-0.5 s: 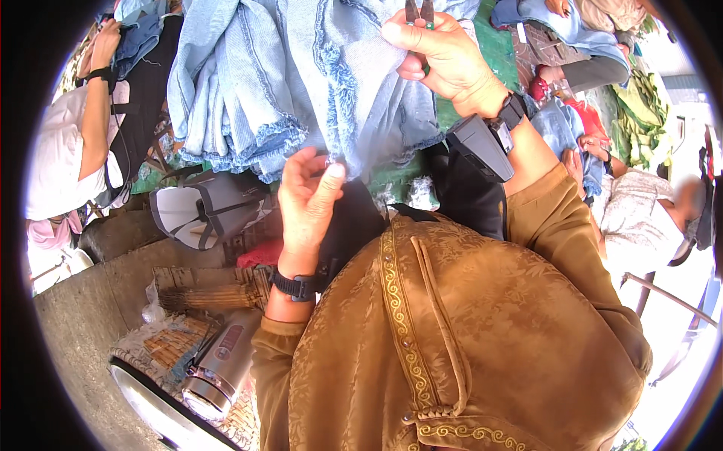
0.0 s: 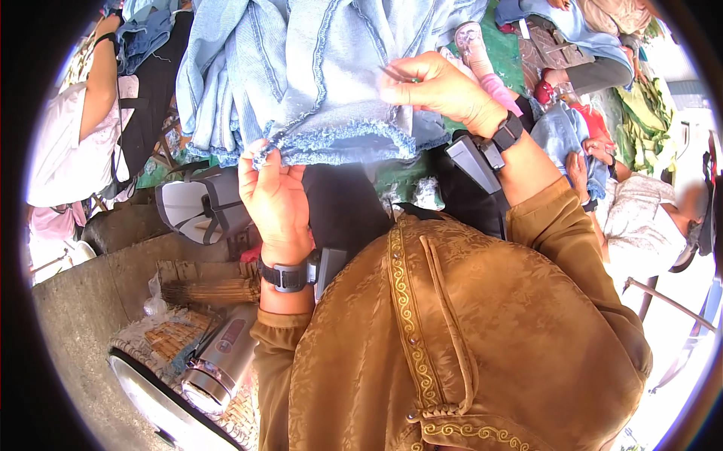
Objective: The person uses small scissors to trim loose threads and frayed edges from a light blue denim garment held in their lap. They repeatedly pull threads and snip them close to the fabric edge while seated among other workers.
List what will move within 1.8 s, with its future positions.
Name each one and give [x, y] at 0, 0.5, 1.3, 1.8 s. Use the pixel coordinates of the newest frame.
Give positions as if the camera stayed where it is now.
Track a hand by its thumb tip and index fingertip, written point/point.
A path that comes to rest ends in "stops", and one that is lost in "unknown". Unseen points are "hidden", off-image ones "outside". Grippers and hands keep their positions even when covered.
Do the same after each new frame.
light blue denim garment with frayed hem: [333, 79] [324, 84] [343, 61] [349, 64]
small thread scissors: [400, 78] [393, 133] [343, 137] [398, 98]
left hand: [270, 151]/[258, 141] [269, 147]/[257, 135] [307, 146]/[301, 126] [325, 141]/[318, 117]
right hand: [383, 98]/[386, 98] [365, 153]/[365, 122] [341, 144]/[347, 128] [379, 118]/[384, 116]

